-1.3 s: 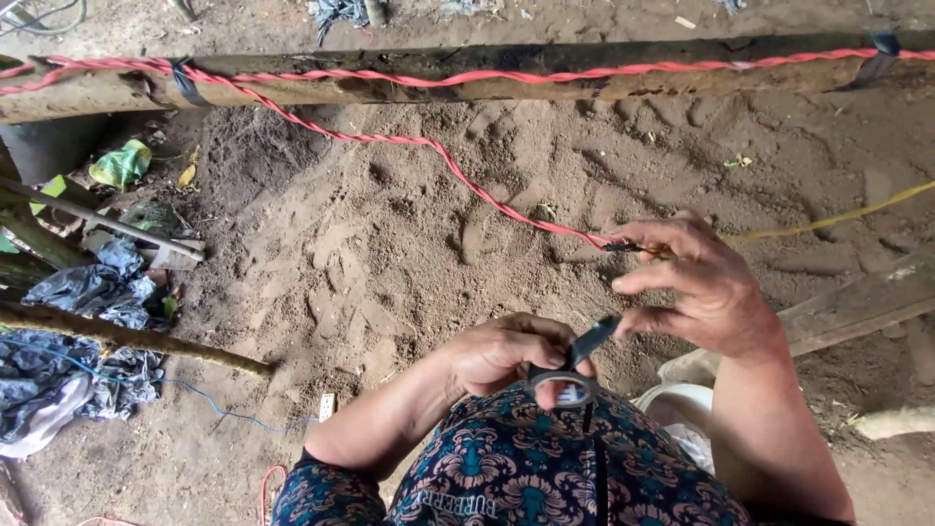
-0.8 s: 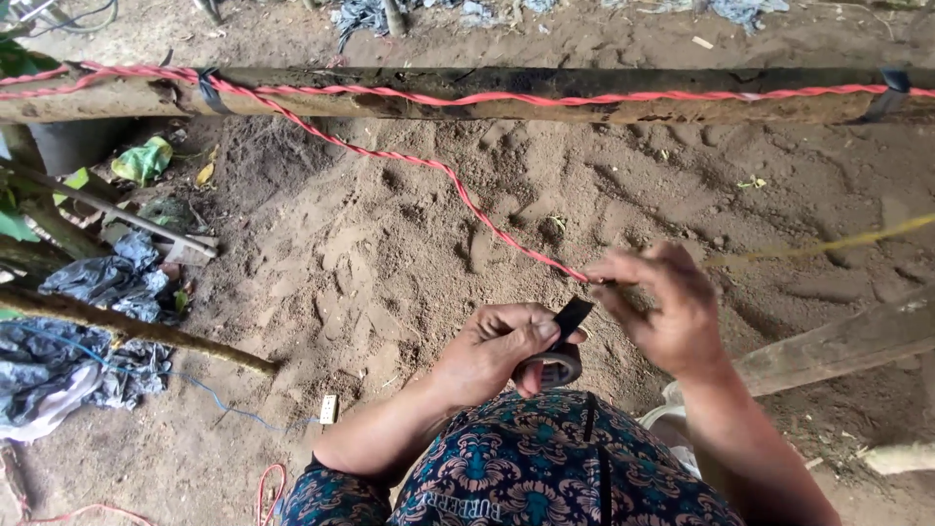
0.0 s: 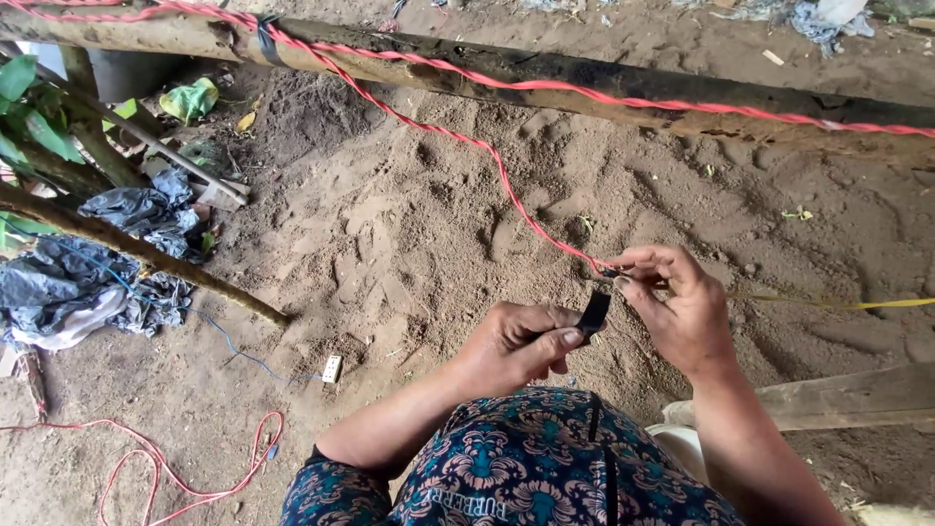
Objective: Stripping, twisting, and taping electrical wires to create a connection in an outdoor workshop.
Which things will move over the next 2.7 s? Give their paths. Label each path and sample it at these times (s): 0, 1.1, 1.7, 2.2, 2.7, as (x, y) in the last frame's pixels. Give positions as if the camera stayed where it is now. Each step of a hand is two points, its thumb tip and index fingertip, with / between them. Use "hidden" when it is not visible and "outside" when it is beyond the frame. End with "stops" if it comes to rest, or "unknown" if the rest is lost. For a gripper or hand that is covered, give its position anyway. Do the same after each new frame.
black electrical tape roll: (581, 327) (620, 351) (659, 366) (738, 405) (675, 263)
red twisted wire: (497, 158) (498, 156) (500, 156) (495, 160) (478, 173)
yellow wire: (833, 304) (800, 261) (800, 261) (875, 323) outside
left hand: (569, 335)/(585, 339) (577, 310)/(614, 310) (574, 297)/(584, 251) (604, 280)/(632, 249) (603, 269)/(610, 223)
right hand: (625, 281)/(628, 262) (606, 354)/(623, 338) (649, 380)/(677, 370) (743, 404)/(792, 405) (679, 248)/(701, 230)

